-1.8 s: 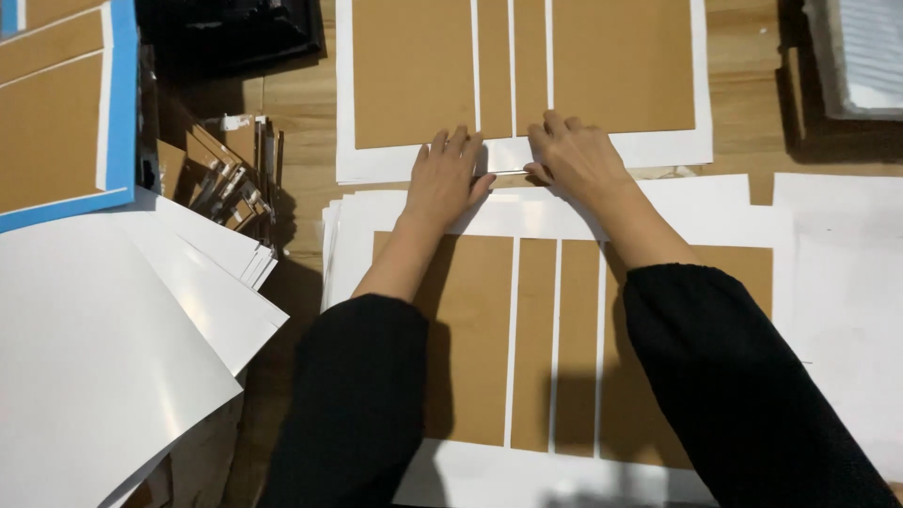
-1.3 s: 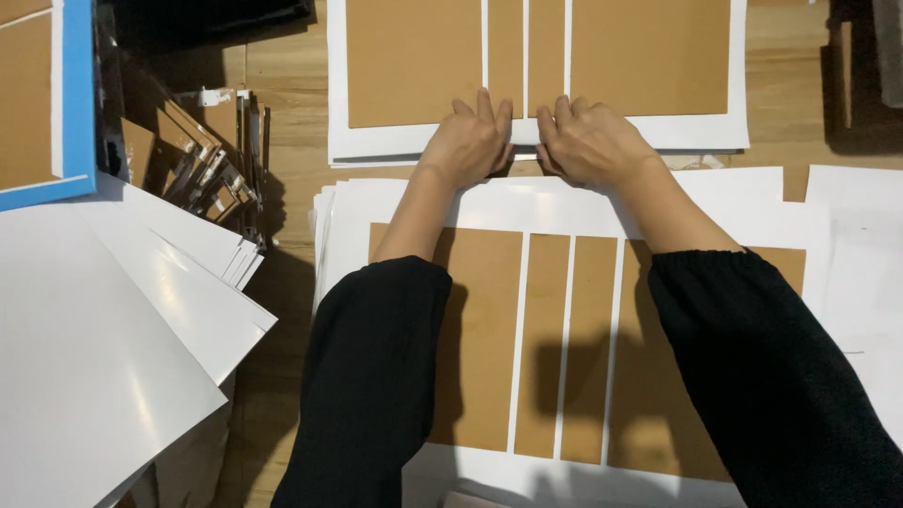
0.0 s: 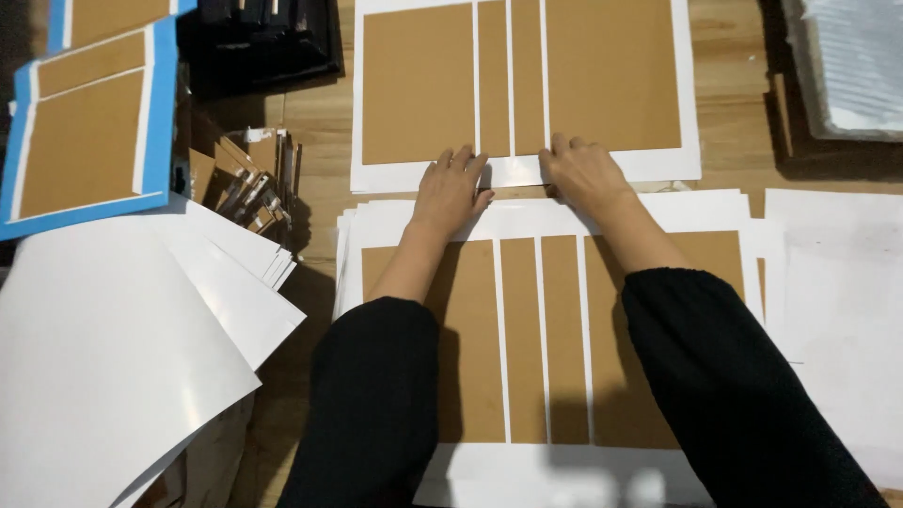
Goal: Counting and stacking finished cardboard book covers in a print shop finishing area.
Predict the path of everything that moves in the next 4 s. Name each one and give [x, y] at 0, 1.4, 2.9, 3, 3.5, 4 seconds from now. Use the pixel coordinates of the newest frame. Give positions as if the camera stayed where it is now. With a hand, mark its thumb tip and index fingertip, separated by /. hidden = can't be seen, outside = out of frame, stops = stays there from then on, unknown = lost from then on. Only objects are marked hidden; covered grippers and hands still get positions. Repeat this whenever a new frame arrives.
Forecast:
stack of white covers with brown cardboard panels: [519, 82] [516, 119] [536, 365] [537, 358] [537, 358] [527, 348]
left hand: [489, 191]/[482, 155] [473, 399]/[457, 375] [354, 341]/[312, 285] [285, 251]/[221, 190] [244, 247]/[178, 215] [368, 409]/[317, 399]
right hand: [557, 188]/[551, 155] [609, 382]/[614, 372] [555, 506]/[564, 450] [555, 503]/[568, 445] [598, 478]/[570, 459] [578, 500]/[588, 447]

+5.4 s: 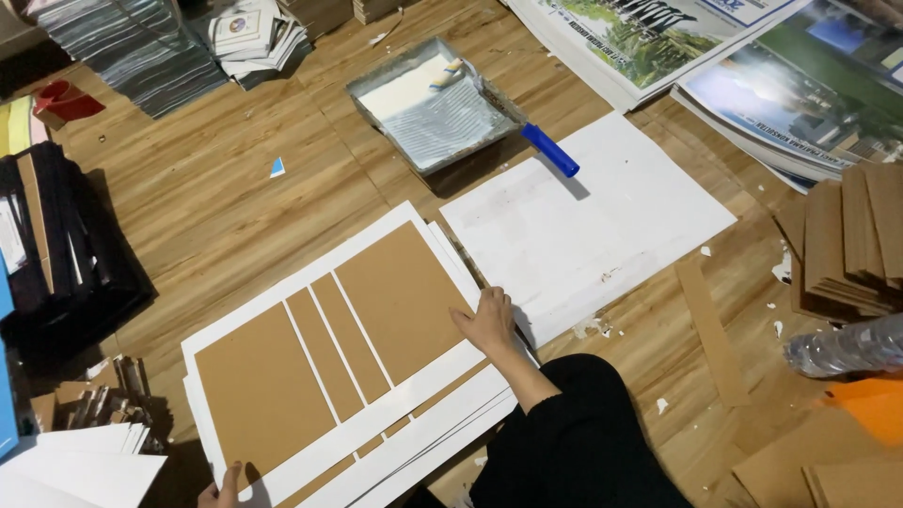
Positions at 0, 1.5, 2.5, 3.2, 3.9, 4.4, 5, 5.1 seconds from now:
stack of white covers with brown cardboard panels: [339, 346] [348, 321] [353, 386] [383, 382] [272, 204] [278, 221] [291, 211] [289, 218]
left hand: [236, 464]/[236, 479] [170, 495]/[148, 476] outside outside [153, 228]/[120, 224] [188, 313]/[166, 318] [207, 296]/[186, 311] [200, 309]/[179, 329]
right hand: [455, 311]/[485, 297] [498, 306]/[500, 280] [524, 303]/[516, 270] [517, 342]/[525, 326] [351, 129]/[339, 112] [358, 214]/[382, 182] [367, 214]/[389, 176] [371, 216]/[390, 183]

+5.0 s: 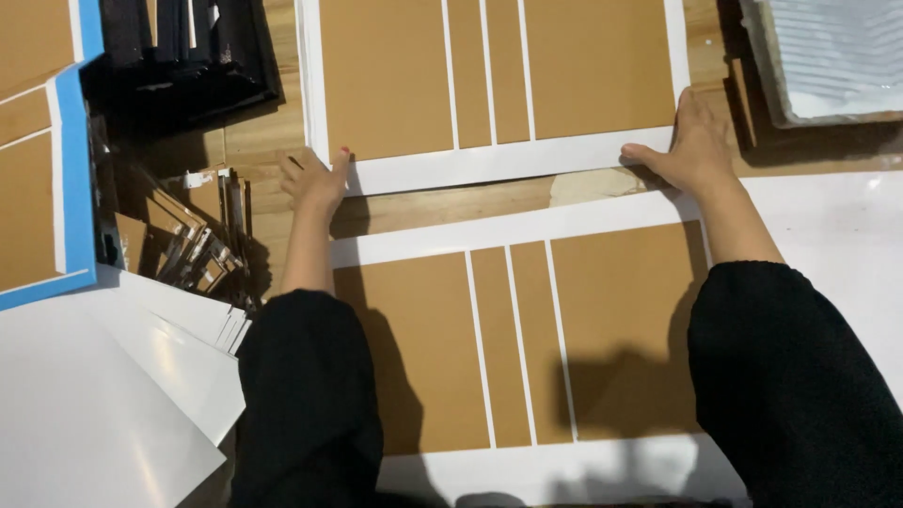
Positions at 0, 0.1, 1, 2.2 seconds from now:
stack of white covers with brown cardboard panels: [491, 63] [478, 78] stops
stack of white covers with brown cardboard panels: [522, 346] [522, 346] [532, 451] [555, 427]
left hand: [340, 149]/[305, 151] [335, 182]/[296, 185] [338, 400]/[317, 400] [353, 378]/[334, 382]
right hand: [622, 148]/[687, 94] [636, 165]/[694, 116] [723, 435]/[726, 426] [721, 443]/[738, 391]

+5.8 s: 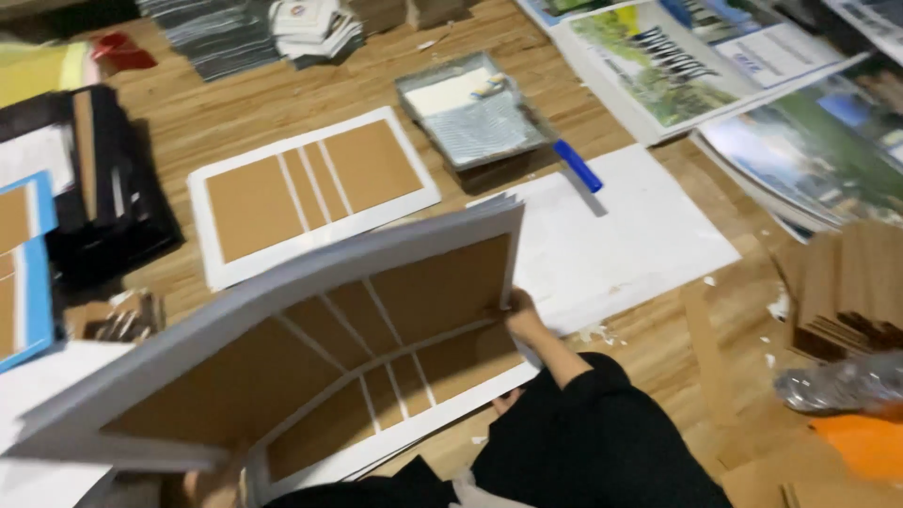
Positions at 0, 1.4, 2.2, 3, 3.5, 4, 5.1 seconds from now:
stack of white covers with brown cardboard panels: [325, 325] [320, 165] stops
stack of white covers with brown cardboard panels: [395, 395] [392, 327] [400, 335] [396, 283] [399, 303] [390, 350] [407, 332]
left hand: [265, 479]/[253, 483] [281, 387]/[247, 395] [266, 367]/[248, 401] [232, 403]/[183, 370] [231, 424]/[216, 412] [216, 421]/[117, 362] [336, 312]/[328, 290]
right hand: [483, 313]/[488, 296] [484, 292]/[508, 278] [482, 279]/[504, 282] [538, 283]/[542, 260] [539, 295]/[549, 286] [517, 317]/[539, 269] [529, 311]/[550, 273]

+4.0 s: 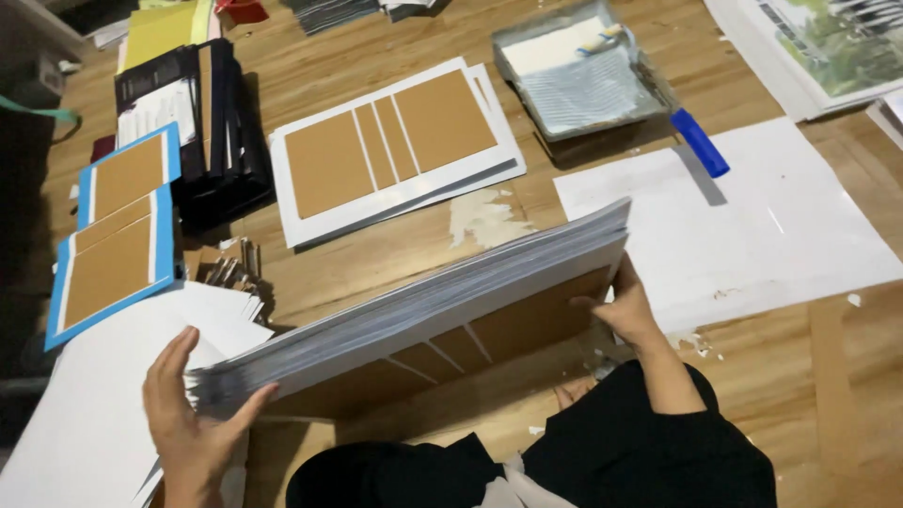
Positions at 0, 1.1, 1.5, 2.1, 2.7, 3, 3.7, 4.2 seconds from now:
stack of white covers with brown cardboard panels: [430, 336] [450, 318] [450, 320] [437, 319] [463, 322] [460, 342] [453, 324] [452, 326]
left hand: [276, 387]/[196, 334] [383, 295]/[376, 274] [376, 287]/[362, 263] [370, 282]/[356, 268] [428, 392]/[416, 354] [423, 383]/[423, 365] [392, 313]/[392, 315] [406, 331]/[392, 328]
right hand: [569, 307]/[599, 257] [583, 302]/[610, 263] [581, 336]/[579, 296] [581, 333]/[579, 305] [582, 326]/[595, 287] [590, 332]/[584, 306] [588, 330]/[624, 261] [594, 328]/[619, 262]

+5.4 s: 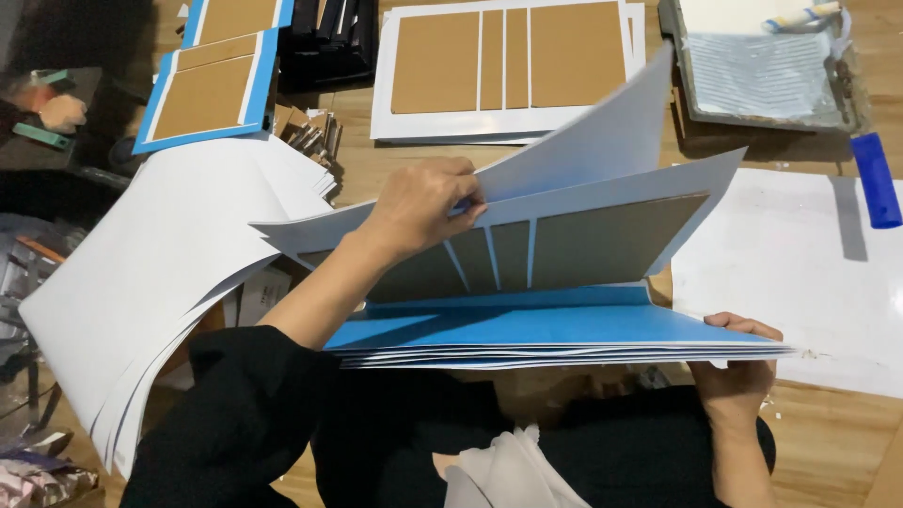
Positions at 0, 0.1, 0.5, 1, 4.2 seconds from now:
stack of white covers with brown cardboard panels: [515, 275] [513, 271] [506, 300] [498, 303] [533, 245]
left hand: [474, 202]/[469, 202] [472, 207]/[465, 208] [486, 298]/[478, 292] [445, 284]/[475, 259] [425, 277]/[420, 256]
right hand: [677, 341]/[730, 327] [676, 340]/[737, 318] [662, 316]/[712, 280] [644, 338]/[655, 310] [667, 278]/[701, 265]

